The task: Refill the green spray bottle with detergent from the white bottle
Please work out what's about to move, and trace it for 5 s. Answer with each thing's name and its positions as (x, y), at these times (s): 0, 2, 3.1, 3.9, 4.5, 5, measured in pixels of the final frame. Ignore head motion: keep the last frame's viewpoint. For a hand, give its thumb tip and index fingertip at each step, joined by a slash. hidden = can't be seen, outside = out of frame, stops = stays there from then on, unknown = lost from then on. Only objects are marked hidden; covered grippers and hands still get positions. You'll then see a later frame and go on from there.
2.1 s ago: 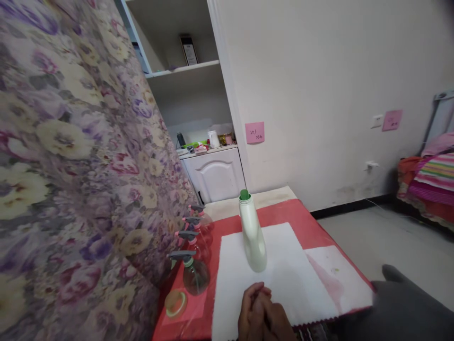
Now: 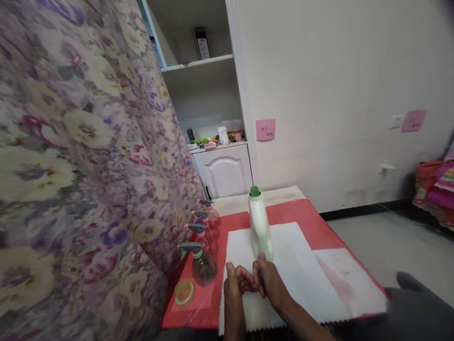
green spray bottle body: (204, 270) (277, 287) (281, 292) (280, 291) (279, 291) (276, 294)
grey and green spray trigger head: (193, 248) (266, 261) (271, 266) (256, 256) (225, 240) (237, 262)
left hand: (229, 264)/(252, 283) (280, 300)/(267, 267) (276, 276)/(271, 266) (266, 264)/(260, 257) (238, 247)/(232, 232) (231, 276)/(239, 268)

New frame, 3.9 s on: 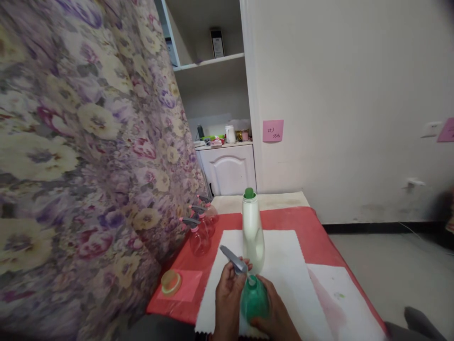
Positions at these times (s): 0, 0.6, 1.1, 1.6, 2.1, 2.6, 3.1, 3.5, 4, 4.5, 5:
green spray bottle body: (255, 301) (255, 301) (255, 303) (247, 300) (235, 284) (233, 277) (234, 281) (235, 284) (237, 271) (240, 270) (234, 262)
grey and green spray trigger head: (235, 260) (201, 240) (224, 263) (214, 273) stops
white detergent bottle with green spout: (253, 231) (253, 231) (253, 231) (253, 231) (253, 231) (253, 231) (267, 236) (280, 241) (289, 261) (293, 262) (290, 259)
left hand: (244, 271)/(241, 261) (211, 249)/(211, 233) (214, 275)/(224, 268) (207, 281)/(216, 275) (205, 290)/(212, 273) (226, 275)/(225, 262) (231, 295)/(228, 264) (232, 301)/(227, 267) (235, 288)/(230, 262) (235, 287)/(233, 257) (240, 256)/(243, 245)
right hand: (253, 321)/(256, 277) (254, 323)/(258, 279) (256, 323)/(257, 281) (249, 316)/(251, 279) (235, 300)/(240, 266) (251, 261)/(255, 250) unknown

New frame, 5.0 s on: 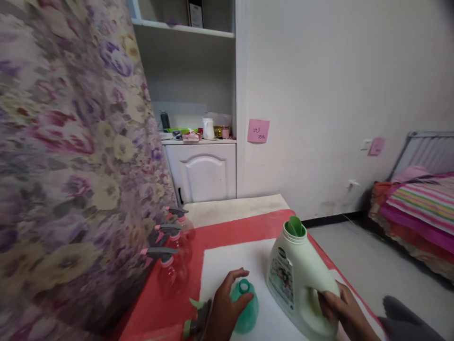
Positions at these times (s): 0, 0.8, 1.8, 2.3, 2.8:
white detergent bottle with green spout: (302, 280) (322, 288) (319, 291) (320, 289) (320, 288)
left hand: (247, 294)/(248, 275) (248, 312)/(248, 276) (250, 321)/(249, 282) (251, 322)/(251, 283) (253, 325)/(251, 283)
right hand: (323, 292)/(330, 314) (330, 290)/(332, 287) (308, 299)/(318, 292) (312, 301)/(320, 288) (309, 300)/(320, 289)

